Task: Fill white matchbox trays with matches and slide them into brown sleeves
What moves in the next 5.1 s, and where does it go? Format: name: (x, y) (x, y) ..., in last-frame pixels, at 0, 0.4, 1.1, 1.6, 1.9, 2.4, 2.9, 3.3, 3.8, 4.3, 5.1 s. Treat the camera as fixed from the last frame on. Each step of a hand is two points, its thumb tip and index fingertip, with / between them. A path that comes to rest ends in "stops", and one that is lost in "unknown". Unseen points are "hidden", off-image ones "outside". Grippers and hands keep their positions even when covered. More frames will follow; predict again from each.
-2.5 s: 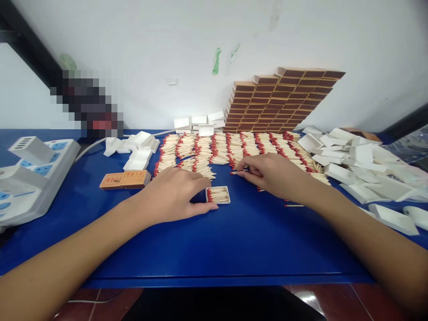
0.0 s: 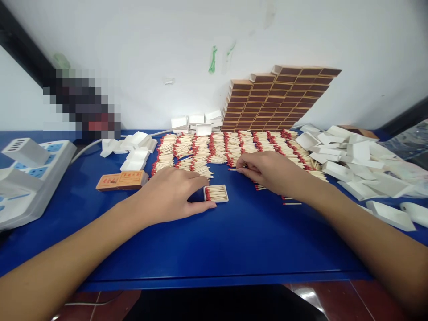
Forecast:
pinch of red-tipped matches: (235, 169) (225, 178) hidden hidden hidden hidden hidden hidden hidden hidden hidden
pinch of red-tipped matches: hidden hidden hidden hidden (237, 172) (236, 171) (229, 174) (218, 188) (218, 189) (217, 191) hidden
right hand: (240, 169)/(241, 174) (234, 178)/(234, 179) (245, 166)/(245, 169) (248, 167)/(248, 170) (250, 174)/(251, 177) (242, 170)/(244, 174) (237, 176)/(238, 178) (226, 190)/(227, 192) (224, 192)/(226, 194) (221, 193)/(226, 197) (242, 173)/(245, 177)

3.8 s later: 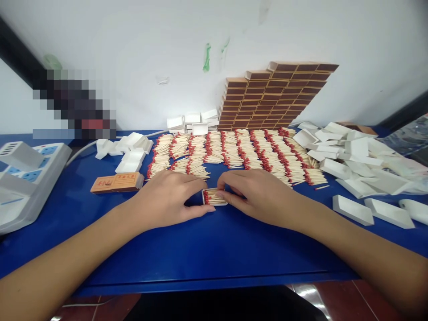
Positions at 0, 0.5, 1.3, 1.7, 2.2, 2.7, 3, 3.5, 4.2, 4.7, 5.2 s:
pinch of red-tipped matches: hidden hidden (230, 174) (232, 168) (231, 171) (212, 190) (212, 191) hidden hidden hidden hidden
pinch of red-tipped matches: hidden hidden hidden hidden hidden hidden hidden hidden hidden (232, 169) (226, 179)
right hand: (219, 192)/(222, 194) (216, 194)/(221, 198) (239, 172)/(241, 176) (239, 167)/(240, 172) (236, 170)/(240, 174) (218, 193)/(220, 196) (220, 194)/(220, 198) (240, 167)/(240, 171) (242, 167)/(245, 170) (238, 168)/(241, 173) (230, 177)/(233, 178)

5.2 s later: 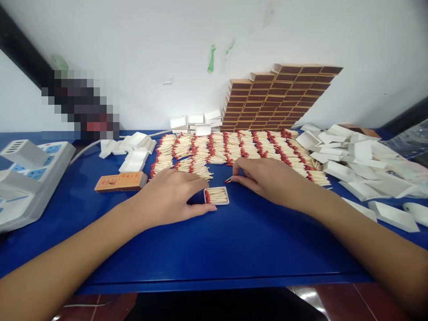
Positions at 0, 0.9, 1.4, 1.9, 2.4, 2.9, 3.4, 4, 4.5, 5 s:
pinch of red-tipped matches: (229, 180) (228, 181) (216, 190) (217, 192) hidden hidden hidden hidden hidden hidden
right hand: (234, 178)/(237, 178) (235, 179)/(240, 183) (224, 192)/(228, 193) (223, 194)/(227, 197) (236, 174)/(236, 173) (241, 166)/(240, 169) (240, 167)/(236, 168) (239, 168)/(235, 168) stops

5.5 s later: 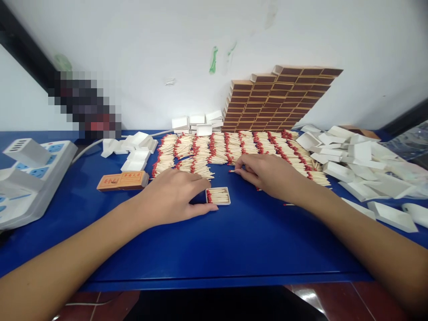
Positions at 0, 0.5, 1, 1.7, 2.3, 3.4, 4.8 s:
white tray filled with matches: (218, 196) (219, 197) (218, 197) (218, 197) (218, 195) (219, 193) (223, 188)
pinch of red-tipped matches: (235, 171) (218, 189) (217, 190) hidden hidden hidden hidden
left hand: (215, 204)/(202, 194) (216, 205)/(203, 195) (216, 206)/(205, 194) (215, 204)/(204, 193) (215, 204)/(201, 195) (137, 180)/(129, 150) (224, 104)/(224, 91)
right hand: (240, 171)/(240, 173) (221, 191)/(223, 192) (224, 190)/(220, 194) (233, 193)/(224, 198) (235, 196)/(216, 197) (230, 202)/(224, 190) (231, 197)/(230, 187)

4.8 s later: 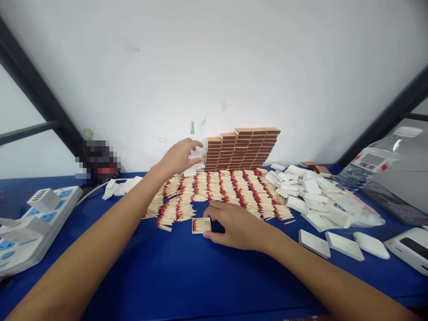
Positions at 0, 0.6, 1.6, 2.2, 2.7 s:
white tray filled with matches: (201, 226) (201, 224) (209, 199) (206, 209) (204, 204)
brown and orange matchbox sleeve: (214, 140) (215, 139) (185, 198) (189, 207) (188, 204)
left hand: (201, 158)/(201, 149) (215, 143)/(212, 140) (188, 207)/(187, 193) (189, 218)/(190, 201) (190, 218)/(189, 200)
right hand: (207, 234)/(207, 225) (207, 234)/(208, 225) (214, 207)/(213, 197) (210, 215)/(204, 205) (207, 211)/(206, 199)

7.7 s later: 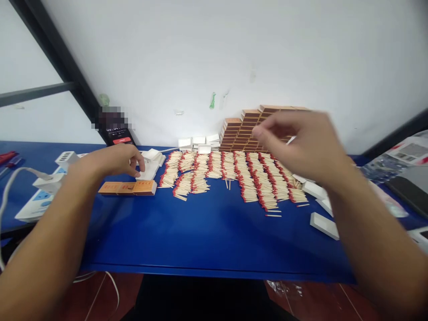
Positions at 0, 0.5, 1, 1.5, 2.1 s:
empty white matchbox tray: (146, 174) (144, 174) (136, 158) (190, 171) (195, 173)
left hand: (137, 172)/(142, 170) (134, 176)/(136, 179) (145, 163)/(145, 163) (182, 173)/(183, 176) (190, 179)/(194, 168)
right hand: (258, 129)/(261, 141) (208, 193)/(208, 195) (205, 191)/(204, 196) (201, 191)/(201, 195) (202, 192)/(206, 195)

